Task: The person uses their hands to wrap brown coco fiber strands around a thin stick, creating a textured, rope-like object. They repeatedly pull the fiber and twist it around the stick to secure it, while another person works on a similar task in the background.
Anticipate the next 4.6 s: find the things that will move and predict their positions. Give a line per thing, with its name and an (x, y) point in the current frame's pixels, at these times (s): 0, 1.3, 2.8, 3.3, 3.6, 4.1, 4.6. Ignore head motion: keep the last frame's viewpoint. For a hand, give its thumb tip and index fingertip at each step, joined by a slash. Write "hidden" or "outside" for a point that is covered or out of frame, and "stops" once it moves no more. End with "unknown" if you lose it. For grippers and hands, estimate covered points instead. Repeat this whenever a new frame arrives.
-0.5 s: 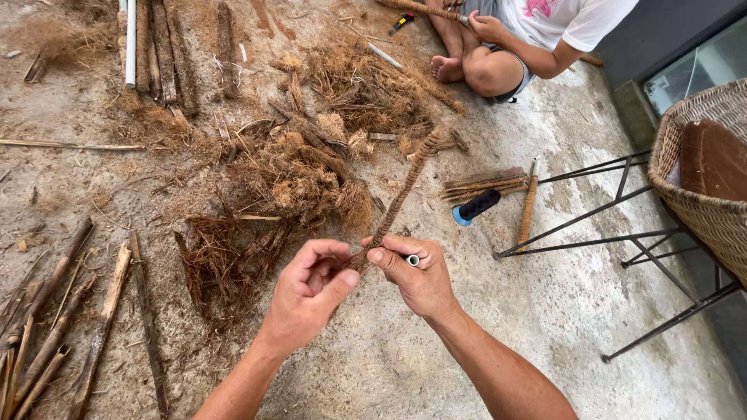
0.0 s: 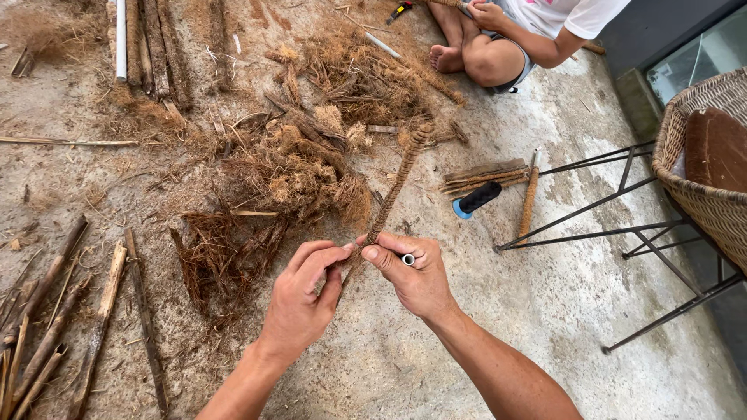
thin stick wrapped in coco fiber: (383, 215) (364, 235) (369, 233) (346, 227) (361, 235) (376, 300) (386, 358)
small white tube spool of thread: (407, 259) (401, 284) (396, 279) (392, 294) (388, 317) (396, 318) (404, 318)
left hand: (341, 270)/(347, 251) (340, 287)/(365, 275) (348, 282)/(362, 279) (334, 272)/(349, 271) (343, 274)/(351, 271) (365, 313)/(359, 306) (365, 365)/(365, 360)
right hand: (364, 252)/(362, 256) (360, 278)/(349, 269) (371, 270)/(362, 249) (367, 287)/(380, 303) (360, 310)/(380, 315) (386, 324)/(397, 324) (381, 342)/(413, 327)

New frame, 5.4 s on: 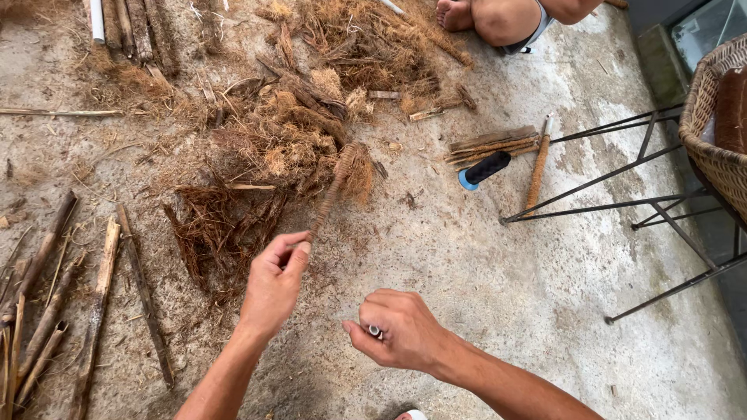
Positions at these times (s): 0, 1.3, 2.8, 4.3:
thin stick wrapped in coco fiber: (323, 213) (316, 208) (341, 226) (353, 237)
small white tube spool of thread: (373, 331) (394, 293) hidden hidden
left hand: (307, 251)/(312, 242) (308, 242)/(306, 235) (320, 259)/(318, 259) (334, 265)/(334, 265)
right hand: (348, 326)/(380, 337) (362, 296)/(387, 310) (357, 325)/(375, 325) (360, 326)/(375, 323)

